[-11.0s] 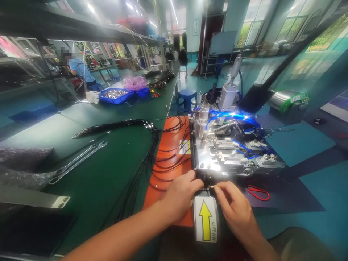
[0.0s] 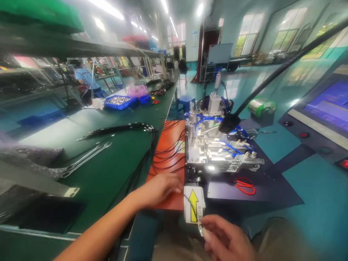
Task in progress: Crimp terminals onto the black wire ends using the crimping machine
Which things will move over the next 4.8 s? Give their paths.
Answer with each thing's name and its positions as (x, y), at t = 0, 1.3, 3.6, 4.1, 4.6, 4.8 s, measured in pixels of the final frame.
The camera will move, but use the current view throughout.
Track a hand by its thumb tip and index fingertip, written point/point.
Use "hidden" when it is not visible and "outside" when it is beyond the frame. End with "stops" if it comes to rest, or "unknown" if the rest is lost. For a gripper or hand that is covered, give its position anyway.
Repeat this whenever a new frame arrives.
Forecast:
black wire with stripped end: hidden hidden (136, 177) (160, 205) (198, 186) (201, 189)
left hand: (180, 188)/(184, 196) (180, 187)/(183, 193) (130, 178)/(134, 176) (165, 202)/(168, 192) (199, 189)/(199, 192) (200, 189)/(203, 190)
right hand: (201, 233)/(197, 230) (198, 233)/(196, 240) unknown

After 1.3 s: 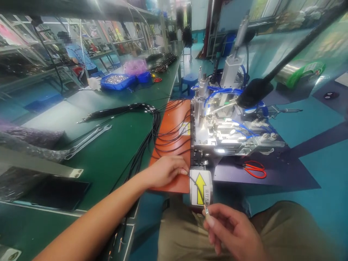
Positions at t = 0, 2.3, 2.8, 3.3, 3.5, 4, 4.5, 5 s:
black wire with stripped end: hidden (138, 159) (164, 190) (206, 170) (209, 172) (205, 168) stops
left hand: (185, 170)/(188, 176) (132, 160)/(136, 158) (168, 187)/(172, 177) (207, 173)/(206, 176) (207, 173)/(210, 174) (203, 170)/(208, 170) (202, 169)/(204, 172) (202, 169)/(203, 174)

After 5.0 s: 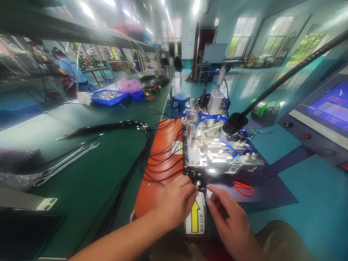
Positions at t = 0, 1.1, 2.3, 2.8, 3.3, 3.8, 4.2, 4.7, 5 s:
left hand: (196, 191)/(197, 197) (196, 189)/(197, 192) stops
right hand: (211, 201)/(206, 190) (205, 190)/(203, 191) (202, 187)/(202, 192) (200, 184)/(201, 190) (209, 183)/(207, 183) (202, 186)/(202, 188) (201, 185)/(202, 190) (200, 184)/(201, 190) (209, 182)/(206, 185)

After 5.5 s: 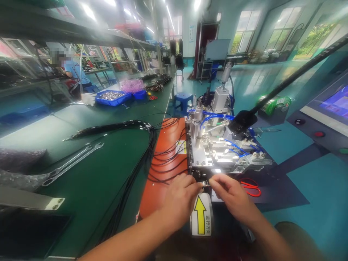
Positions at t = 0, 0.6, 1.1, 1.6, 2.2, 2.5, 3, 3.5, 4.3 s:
left hand: (201, 189)/(204, 187) (194, 188)/(203, 184) (194, 186)/(203, 183) (192, 187)/(202, 184) (196, 186)/(203, 184) (194, 186)/(202, 185) stops
right hand: (210, 182)/(212, 191) (207, 179)/(207, 188) (208, 179)/(207, 188) (207, 179)/(207, 188) (208, 180)/(206, 188) (207, 179)/(206, 188) (206, 188)/(202, 190) (208, 185)/(208, 192) (208, 183)/(208, 192)

